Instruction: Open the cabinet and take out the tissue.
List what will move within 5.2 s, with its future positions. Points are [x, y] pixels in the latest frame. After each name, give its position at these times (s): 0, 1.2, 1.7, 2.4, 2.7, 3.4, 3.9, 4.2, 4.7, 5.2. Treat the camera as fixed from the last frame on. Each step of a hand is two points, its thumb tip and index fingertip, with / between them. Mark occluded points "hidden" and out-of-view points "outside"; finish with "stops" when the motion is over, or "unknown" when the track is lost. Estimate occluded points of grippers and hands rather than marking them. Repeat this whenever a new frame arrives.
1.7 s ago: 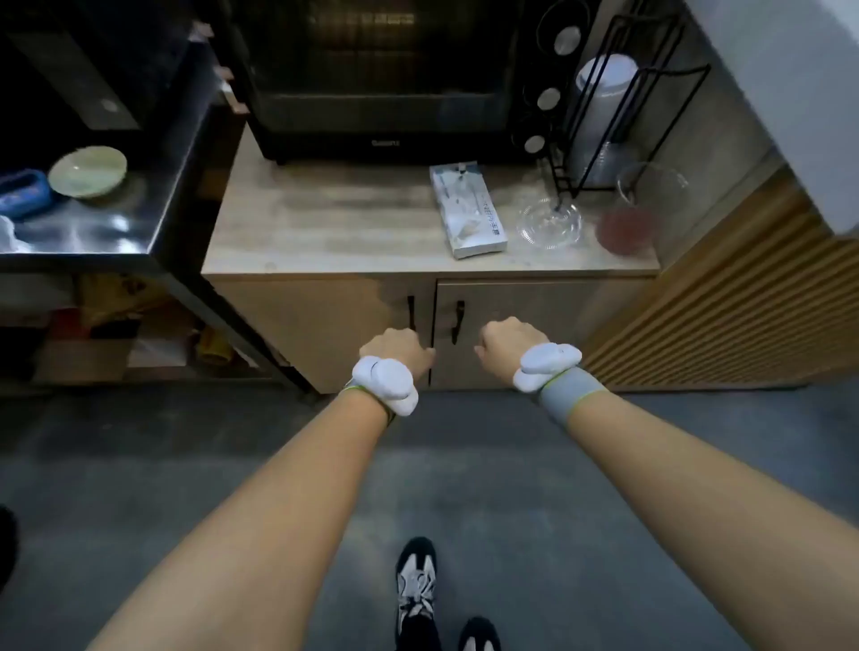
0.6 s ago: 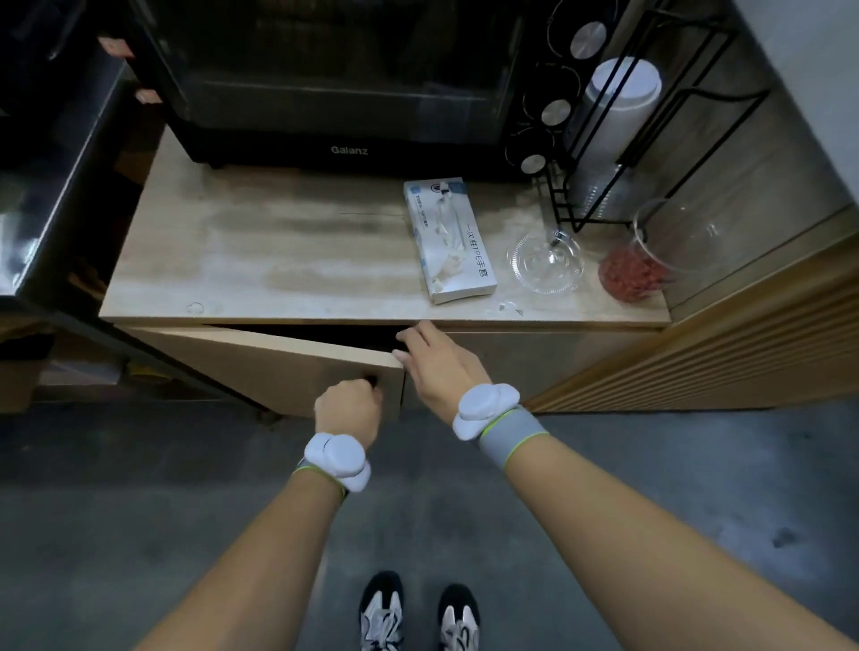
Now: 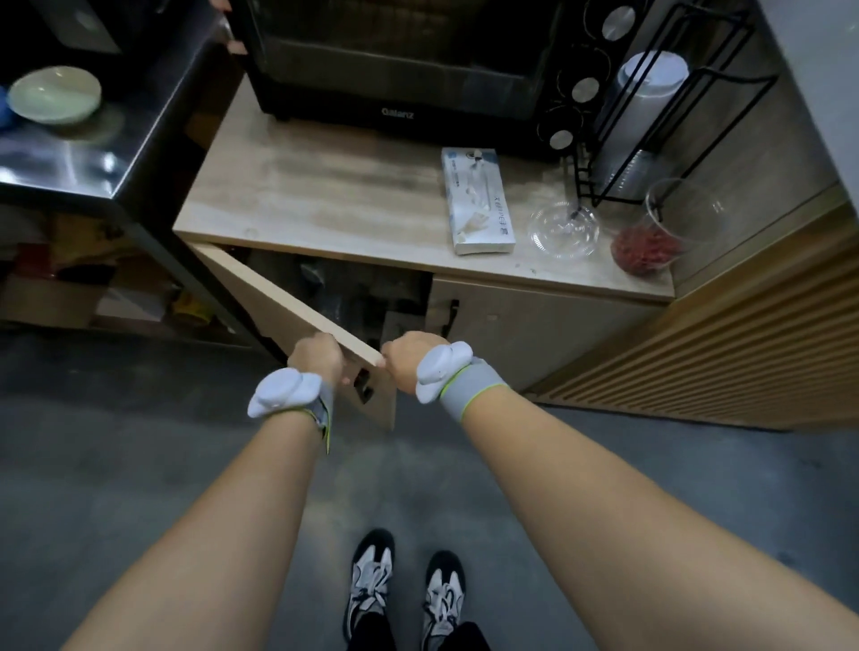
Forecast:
light wooden cabinet door with black handle: [298, 329] [214, 367] [210, 380] stops
light wooden cabinet door with black handle: [530, 336] [530, 336] [530, 336] [530, 336] [531, 333] [557, 382] [581, 408] [589, 418] [601, 421] [548, 394]
left hand: [329, 352]/[329, 357] [149, 390]/[130, 397] [264, 351]/[257, 339] [428, 314]/[428, 300] [418, 327]/[433, 307] [463, 364]/[471, 368] [588, 424]/[581, 423] [623, 447]/[623, 444] [617, 440]/[622, 432] [532, 329]/[534, 336]
right hand: [395, 365]/[396, 362] [273, 396]/[260, 379] [362, 351]/[369, 337] [481, 321]/[497, 324] [489, 306]/[504, 331] [510, 400]/[534, 412] [595, 477]/[613, 467] [647, 504]/[655, 484] [693, 514]/[704, 494] [547, 345]/[535, 357]

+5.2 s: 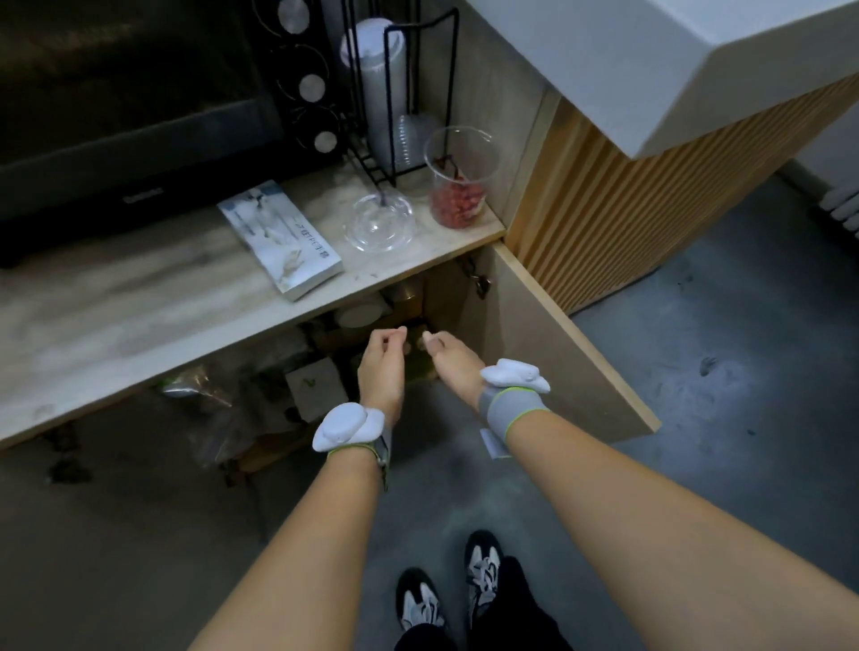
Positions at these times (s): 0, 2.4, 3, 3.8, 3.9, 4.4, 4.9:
stack of white tissues with green logo: [317, 389] [316, 383] [311, 392] [272, 418] [271, 419] [279, 445] [277, 484]
left hand: [400, 330]/[408, 333] [291, 384]/[295, 385] [300, 396]/[301, 393] [260, 415]/[266, 420] [258, 416]/[263, 420] [257, 452]/[243, 447] [247, 496]/[225, 476]
right hand: [423, 334]/[422, 349] [332, 364]/[336, 364] [309, 380]/[313, 383] [276, 408]/[275, 411] [275, 411]/[278, 416] [281, 438]/[279, 440] [279, 480]/[283, 480]

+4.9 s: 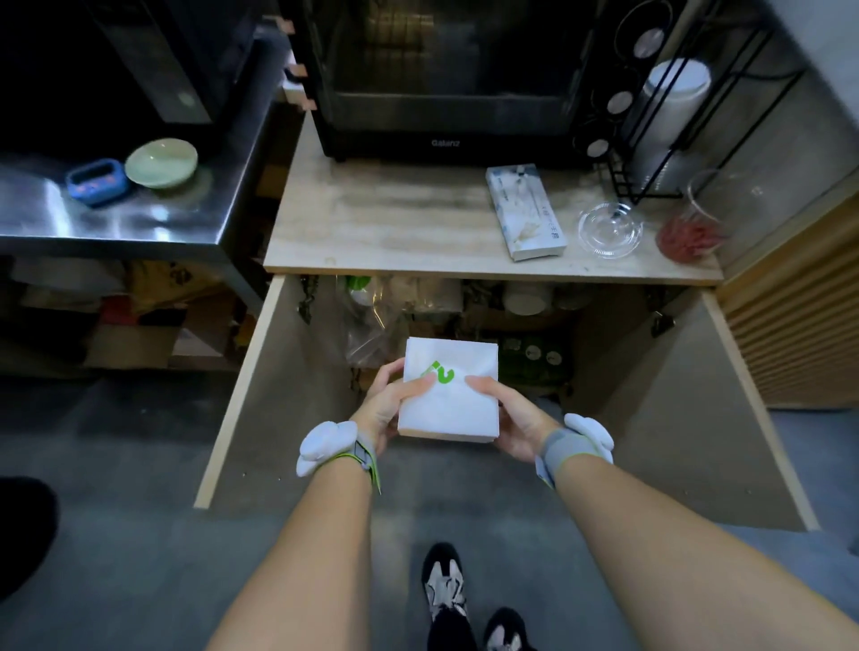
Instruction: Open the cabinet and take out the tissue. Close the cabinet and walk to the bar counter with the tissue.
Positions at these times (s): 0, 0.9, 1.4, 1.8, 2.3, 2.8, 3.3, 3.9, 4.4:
light wooden cabinet door with black handle: [275, 403] [275, 403] [287, 369] [303, 363] [378, 364] [379, 331] [365, 313] [367, 304] [367, 304]
stack of white tissues with green logo: [450, 388] [370, 371] [358, 306] [361, 292] [407, 279] [439, 265] [458, 272] [492, 302] [566, 331]
left hand: [440, 380]/[418, 362] [317, 346]/[318, 352] [256, 390]/[242, 401] [270, 379]/[283, 391] [355, 345]/[375, 349] [374, 312]/[390, 312] [382, 294]/[398, 297] [467, 258]/[490, 295] [574, 312]/[563, 318]
right hand: [463, 382]/[454, 388] [382, 363]/[375, 363] [368, 300]/[364, 300] [373, 285]/[368, 286] [420, 273]/[412, 276] [457, 260]/[447, 269] [473, 263]/[463, 271] [504, 292]/[497, 300] [628, 309]/[604, 337]

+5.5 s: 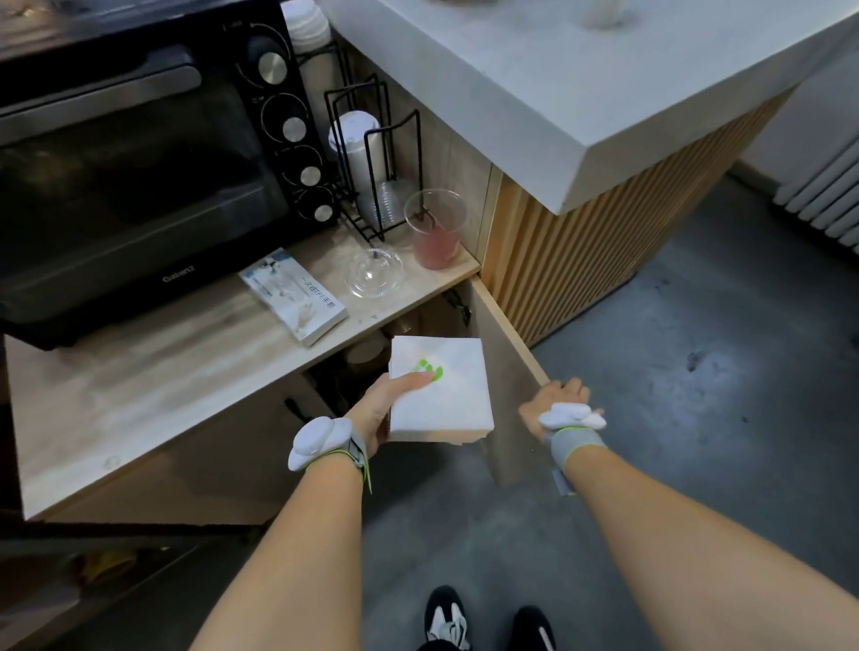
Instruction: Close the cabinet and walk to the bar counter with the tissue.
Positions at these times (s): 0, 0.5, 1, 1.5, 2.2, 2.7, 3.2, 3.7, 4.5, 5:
light wooden cabinet door with black handle: [510, 383] [455, 373] [436, 363] [429, 351] [427, 341] [403, 352] [403, 352] [403, 352] [403, 352] hidden
stack of white tissues with green logo: [440, 388] [359, 404] [293, 422] [265, 425] [286, 435] [377, 416] [497, 417] [725, 395] outside outside
left hand: [434, 373]/[436, 371] [352, 391]/[355, 385] [282, 415]/[296, 411] [253, 417]/[272, 419] [274, 430]/[293, 433] [366, 411]/[375, 414] [496, 408]/[492, 401] [735, 379]/[722, 387] outside outside
right hand: [537, 409]/[557, 397] [439, 442]/[442, 434] [389, 417]/[399, 397] [366, 394]/[372, 377] [356, 380]/[360, 385] [428, 377]/[424, 414] [543, 366]/[505, 399] [783, 362]/[711, 381] outside outside

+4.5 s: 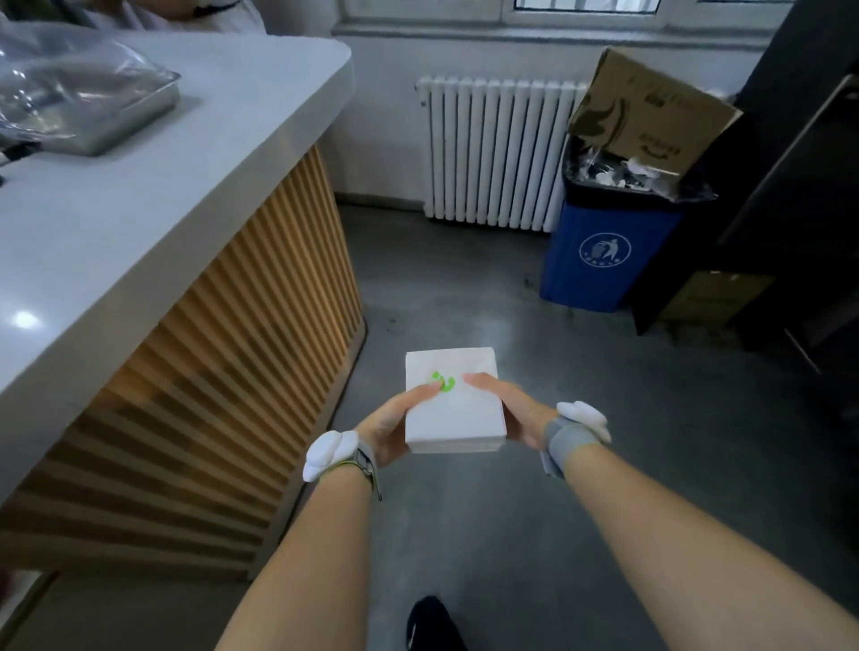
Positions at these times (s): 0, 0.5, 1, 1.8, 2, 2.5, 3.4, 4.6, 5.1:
stack of white tissues with green logo: [454, 399] [477, 274] [497, 180] [450, 109] [431, 91] [382, 68] [247, 57] [46, 68] outside
left hand: [443, 389]/[457, 394] [469, 262]/[478, 271] [493, 164]/[492, 187] [445, 100]/[448, 110] [427, 80]/[428, 97] [377, 60]/[379, 70] [229, 48]/[241, 61] [23, 55]/[41, 77] outside
right hand: [463, 379]/[454, 393] [483, 255]/[477, 276] [502, 164]/[495, 190] [449, 96]/[447, 117] [431, 81]/[431, 97] [379, 58]/[381, 74] [242, 44]/[246, 61] [34, 52]/[48, 81] outside

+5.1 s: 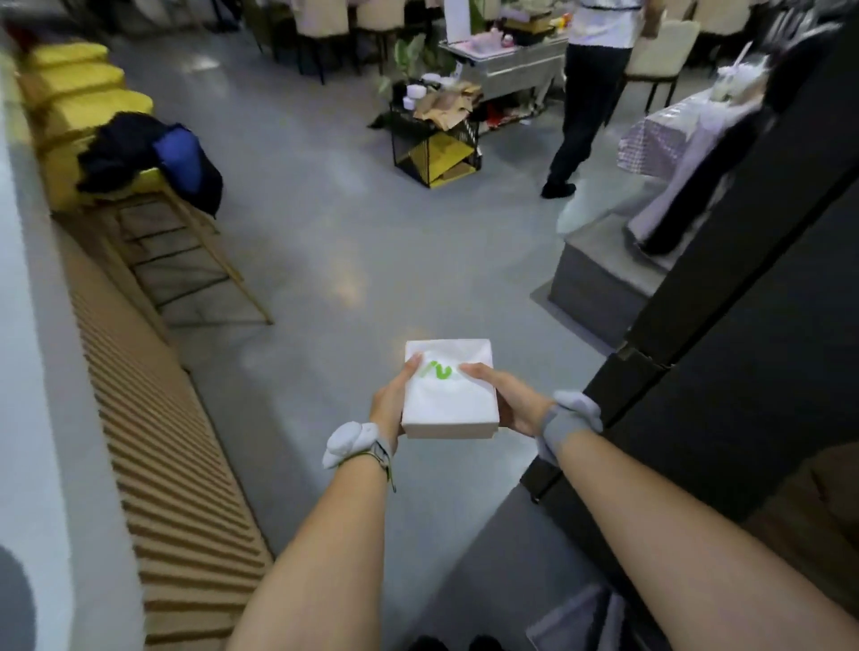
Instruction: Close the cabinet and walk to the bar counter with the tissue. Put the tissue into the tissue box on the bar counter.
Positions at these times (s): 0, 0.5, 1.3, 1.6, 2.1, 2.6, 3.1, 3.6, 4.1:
stack of white tissues with green logo: [450, 387] [348, 280] [244, 184] [200, 168] [133, 168] [118, 174] [104, 151] [25, 132] outside
left hand: [427, 355]/[432, 377] [320, 251]/[332, 283] [217, 159]/[231, 191] [169, 145]/[185, 178] [99, 146]/[116, 175] [102, 162]/[114, 184] [99, 143]/[106, 164] [10, 120]/[22, 146] outside
right hand: [455, 371]/[450, 385] [348, 261]/[349, 284] [239, 164]/[243, 191] [192, 147]/[194, 175] [122, 152]/[130, 178] [105, 164]/[114, 180] [85, 128]/[92, 169] [3, 101]/[2, 146] outside

